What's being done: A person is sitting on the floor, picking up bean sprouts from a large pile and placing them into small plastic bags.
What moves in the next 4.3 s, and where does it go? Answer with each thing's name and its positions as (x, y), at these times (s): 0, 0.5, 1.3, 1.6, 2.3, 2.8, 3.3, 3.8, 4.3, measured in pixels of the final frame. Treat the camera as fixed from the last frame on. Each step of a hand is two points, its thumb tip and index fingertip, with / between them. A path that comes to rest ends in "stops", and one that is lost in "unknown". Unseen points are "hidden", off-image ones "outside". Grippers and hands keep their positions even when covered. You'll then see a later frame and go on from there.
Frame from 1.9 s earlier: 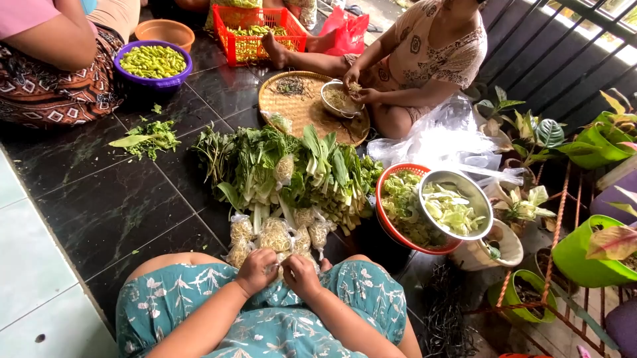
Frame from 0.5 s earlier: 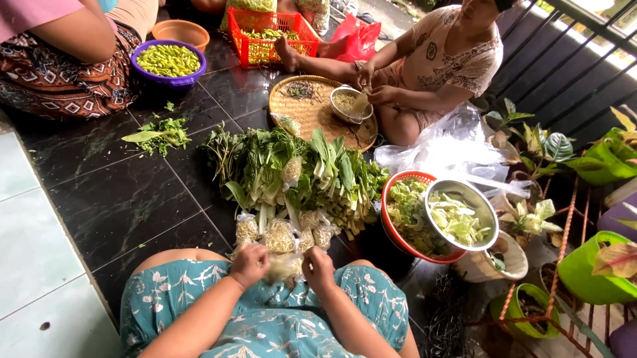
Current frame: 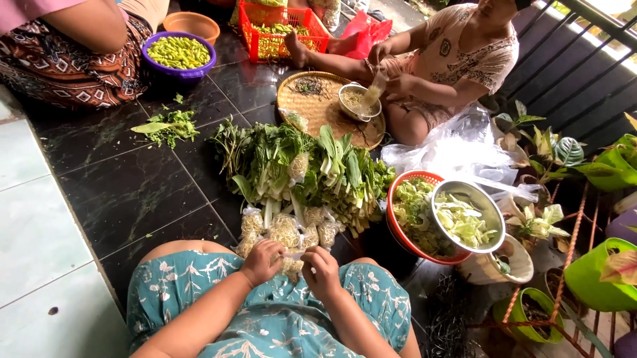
small plastic bag of bean sprouts: (291, 266) (324, 271) (281, 282) (249, 223) (156, 228) stops
small plastic bag of bean sprouts: (285, 232) (285, 232) (285, 232) (285, 232) (285, 232) (285, 232) (285, 232) (269, 253) (276, 278)
left hand: (284, 257)/(284, 255) (278, 245)/(278, 242) (291, 260)/(292, 244) (240, 193)/(246, 196) (157, 229)/(133, 214) (268, 267)/(269, 262) (265, 266)/(265, 260) (273, 266)/(274, 236) (271, 269)/(278, 257)
right hand: (307, 258)/(299, 260) (329, 235)/(325, 238) (288, 257)/(283, 258) (305, 253)/(300, 239) (321, 245)/(320, 241) (295, 253)/(299, 237) (299, 246)/(297, 241) (284, 259)/(281, 259) (280, 276)/(274, 272)

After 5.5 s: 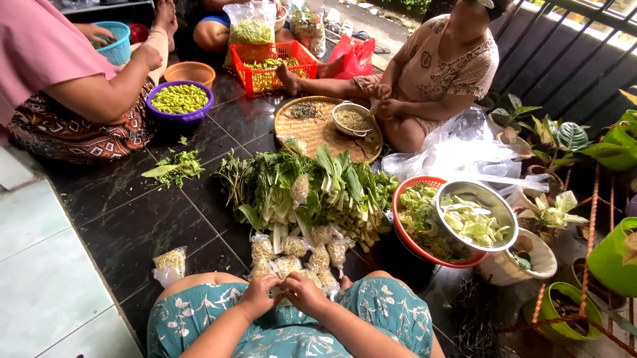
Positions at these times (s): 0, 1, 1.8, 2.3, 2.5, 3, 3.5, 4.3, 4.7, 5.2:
small plastic bag of bean sprouts: (282, 291) (286, 291) (287, 297) (293, 287) (283, 285) (293, 302) (286, 303) (203, 219) (176, 265) (174, 266)
left hand: (283, 295)/(283, 285) (278, 290)/(277, 285) (285, 292)/(280, 290) (279, 285)/(276, 277) (294, 297)/(289, 269) (294, 301)/(295, 291) (290, 296)/(295, 282) (193, 193)/(198, 194) (177, 269)/(171, 275) (201, 240)/(196, 232)
right hand: (285, 295)/(280, 289) (297, 283)/(292, 281) (293, 291)/(292, 291) (316, 272)/(312, 270) (298, 285)/(291, 284) (301, 292)/(302, 292) (288, 300)/(283, 299) (317, 265)/(316, 249) (314, 268)/(311, 254) (357, 247)/(362, 237)

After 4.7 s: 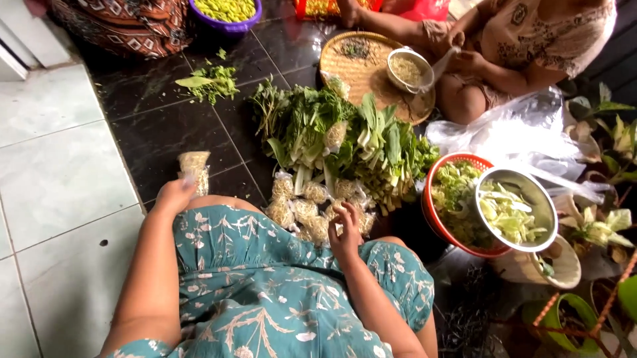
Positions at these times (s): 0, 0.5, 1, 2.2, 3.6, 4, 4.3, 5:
small plastic bag of bean sprouts: hidden hidden (314, 229) (306, 214) stops
left hand: (197, 187)/(191, 190) (227, 165)/(223, 155) (291, 229)/(291, 222) (291, 216)/(291, 210) (301, 236)/(301, 230) stops
right hand: (331, 221)/(333, 208) (379, 212)/(387, 203) (330, 211)/(329, 205) (297, 251)/(289, 225) (303, 236)/(304, 234) (298, 236)/(302, 229) (303, 238)/(301, 233) (307, 236)/(306, 232)

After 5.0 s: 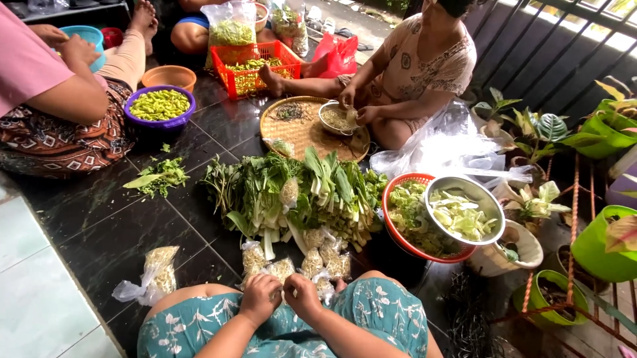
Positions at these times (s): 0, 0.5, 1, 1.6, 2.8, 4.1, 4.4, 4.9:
small plastic bag of bean sprouts: (281, 272) (280, 270) (277, 274) (283, 286) (280, 303) (283, 310) (294, 312) (266, 335)
left hand: (280, 293)/(282, 286) (279, 294)/(282, 284) (281, 293)/(283, 288) (279, 284)/(281, 283) (289, 291)/(290, 282) (286, 294)/(284, 296) (296, 311)/(297, 297) (281, 306)/(290, 308)
right hand: (289, 293)/(286, 290) (283, 297)/(280, 285) (288, 293)/(286, 292) (298, 282)/(296, 281) (293, 283)/(284, 272) (289, 298)/(304, 256) (297, 295)/(293, 287) (339, 300)/(339, 299)

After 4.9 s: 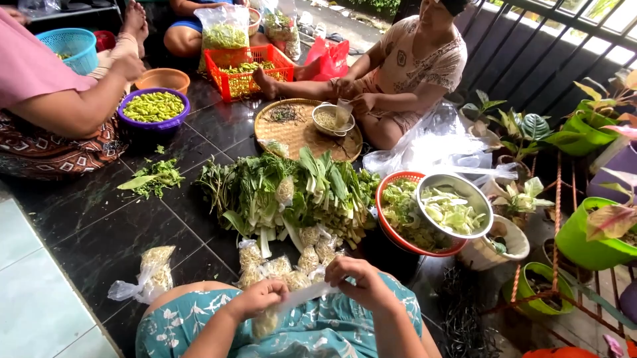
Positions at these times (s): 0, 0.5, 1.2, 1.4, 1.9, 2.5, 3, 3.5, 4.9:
small plastic bag of bean sprouts: (266, 321) (270, 308) (134, 215) (116, 270) (121, 273) stops
small plastic bag of bean sprouts: hidden hidden hidden hidden hidden (312, 253) (285, 297) (276, 301) (284, 293)
left hand: (277, 299)/(286, 301) (299, 295)/(302, 292) (149, 245)/(146, 244) (145, 291)/(147, 282) (239, 273)/(238, 264) (266, 294)/(268, 285) (291, 295)/(290, 280) (271, 298)/(272, 295) (233, 295)/(233, 292)
right hand: (335, 289)/(335, 287) (306, 285)/(303, 277) (320, 268)/(318, 266) (320, 270)/(319, 268) (327, 266)/(327, 259) (327, 251)/(325, 248) (293, 292)/(291, 289) (281, 299)/(279, 297) (321, 271)/(320, 264)

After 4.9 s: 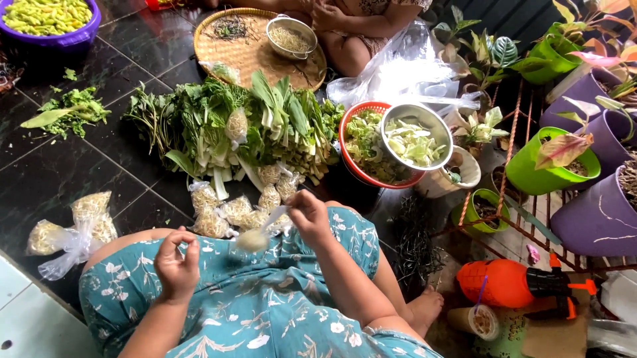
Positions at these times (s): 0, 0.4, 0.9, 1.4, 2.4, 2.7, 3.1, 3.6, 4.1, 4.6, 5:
small plastic bag of bean sprouts: (252, 240) (313, 199) (260, 228) (248, 181) (88, 209) (74, 213) stops
small plastic bag of bean sprouts: hidden hidden hidden hidden (239, 217) (239, 217) (239, 217) (226, 220) (218, 224) stops
left hand: (196, 244)/(194, 241) (210, 246)/(210, 240) (211, 242)/(211, 242) (273, 267)/(258, 256) (79, 243)/(70, 235) (115, 217)/(86, 207) (225, 238)/(223, 232) (219, 235)/(213, 211) (227, 245)/(224, 231) (218, 242)/(219, 230) (218, 243)/(220, 231)
right hand: (290, 213)/(288, 207) (322, 181)/(322, 171) (295, 190)/(295, 188) (259, 244)/(256, 250) (277, 226)/(277, 225) (272, 223)/(270, 218) (261, 210)/(255, 198) (240, 215)/(239, 214) (226, 237)/(222, 234) (227, 246)/(213, 232) (224, 238)/(219, 236)

